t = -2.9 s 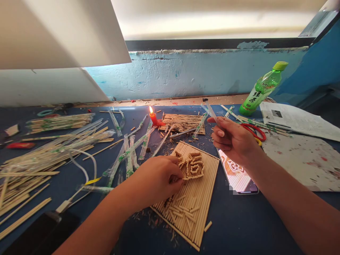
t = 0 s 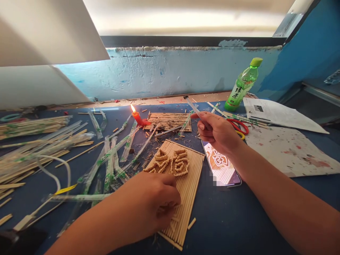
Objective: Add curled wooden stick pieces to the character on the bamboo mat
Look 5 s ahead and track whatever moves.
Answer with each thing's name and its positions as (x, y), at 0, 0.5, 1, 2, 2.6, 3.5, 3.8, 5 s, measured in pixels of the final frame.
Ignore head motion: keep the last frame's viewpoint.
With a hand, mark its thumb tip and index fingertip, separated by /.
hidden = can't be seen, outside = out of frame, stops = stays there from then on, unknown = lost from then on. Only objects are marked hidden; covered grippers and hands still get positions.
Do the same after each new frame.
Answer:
translucent hot glue stick: (193, 107) (193, 106) (192, 107) (180, 118) (147, 112) (141, 111) (141, 111) (154, 110)
short wooden stick piece: hidden hidden hidden (153, 147) (153, 142) (147, 140) (147, 141) (145, 135)
right hand: (200, 113)/(193, 117) (200, 113)/(193, 117) (199, 115)/(193, 118) (188, 123)/(184, 129) (155, 116)/(152, 117) (149, 114)/(147, 115) (148, 114)/(146, 115) (162, 115)/(159, 119)

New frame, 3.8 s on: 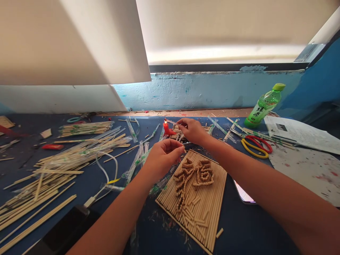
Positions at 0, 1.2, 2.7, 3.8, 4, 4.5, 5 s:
translucent hot glue stick: (173, 123) (184, 123) (201, 145) (214, 133) (230, 121) (225, 125) (225, 126)
short wooden stick piece: (184, 149) (183, 143) (185, 142) (185, 144) (192, 160) (194, 182) (194, 182)
left hand: (187, 149)/(185, 149) (185, 145)/(183, 145) (186, 143)/(182, 142) (186, 144)/(183, 146) (192, 158)/(189, 160) (195, 181)/(194, 185) (194, 183)/(196, 186)
right hand: (179, 126)/(176, 127) (191, 127)/(187, 131) (212, 152)/(205, 151) (222, 142)/(213, 141) (233, 132)/(224, 131) (230, 135)/(223, 133) (230, 135)/(223, 132)

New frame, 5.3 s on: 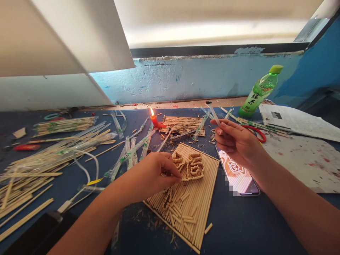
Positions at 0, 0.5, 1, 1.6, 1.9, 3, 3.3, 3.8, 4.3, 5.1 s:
translucent hot glue stick: (215, 115) (214, 115) (214, 115) (214, 116) (214, 115) (207, 135) (208, 131) (208, 132) stops
left hand: (179, 180)/(183, 183) (180, 180)/(184, 183) (180, 179)/(185, 184) (181, 181)/(181, 187) (181, 181)/(181, 189) (179, 182)/(181, 191) (177, 181)/(181, 191) (178, 181)/(181, 191) (178, 180)/(181, 188) (180, 180)/(181, 190)
right hand: (221, 125)/(214, 122) (221, 125)/(214, 122) (221, 125)/(214, 123) (221, 125)/(214, 123) (220, 126)/(214, 123) (214, 140)/(211, 141) stops

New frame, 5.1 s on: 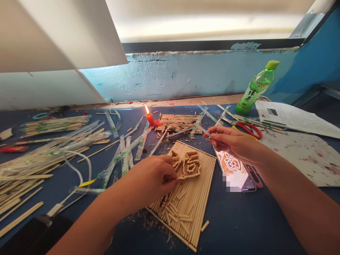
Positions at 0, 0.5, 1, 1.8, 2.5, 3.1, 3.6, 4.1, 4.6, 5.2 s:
translucent hot glue stick: (205, 131) (204, 130) (206, 127) (208, 125) (210, 127) stops
bamboo mat with raised character: (181, 191) (181, 191) (181, 191) (181, 191) (181, 191) (181, 191) (181, 191) (181, 191) (182, 188) (180, 172)
left hand: (176, 179)/(177, 189) (175, 178)/(177, 183) (199, 229)/(193, 234) (187, 209)/(182, 217) (178, 209)/(184, 219) (186, 210)/(192, 212) (207, 245)/(212, 209) (194, 248)/(200, 218) (190, 247)/(196, 227) (190, 218)/(194, 199)

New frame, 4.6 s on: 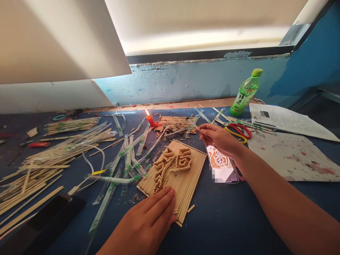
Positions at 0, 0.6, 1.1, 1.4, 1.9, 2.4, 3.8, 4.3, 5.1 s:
translucent hot glue stick: (197, 128) (196, 127) (196, 128) (196, 127) (196, 128) (196, 128) (196, 125) (172, 115) (153, 113)
bamboo mat with raised character: (173, 178) (173, 166) stops
short wooden stick piece: hidden hidden hidden hidden hidden hidden (148, 118) (139, 118) (137, 120)
left hand: (174, 219)/(181, 206) (177, 200)/(182, 187) (163, 197)/(171, 185) (173, 187)/(175, 177) (153, 184)/(167, 179) (162, 180)/(163, 186) (147, 118)/(146, 118) (141, 119)/(139, 118) (137, 120)/(137, 119)
right hand: (199, 132)/(198, 132) (199, 131)/(198, 132) (199, 132)/(197, 132) (199, 131)/(197, 132) (199, 132)/(197, 132) (199, 131)/(196, 132) (199, 129)/(198, 130) (180, 120)/(178, 119) (161, 116)/(157, 115)

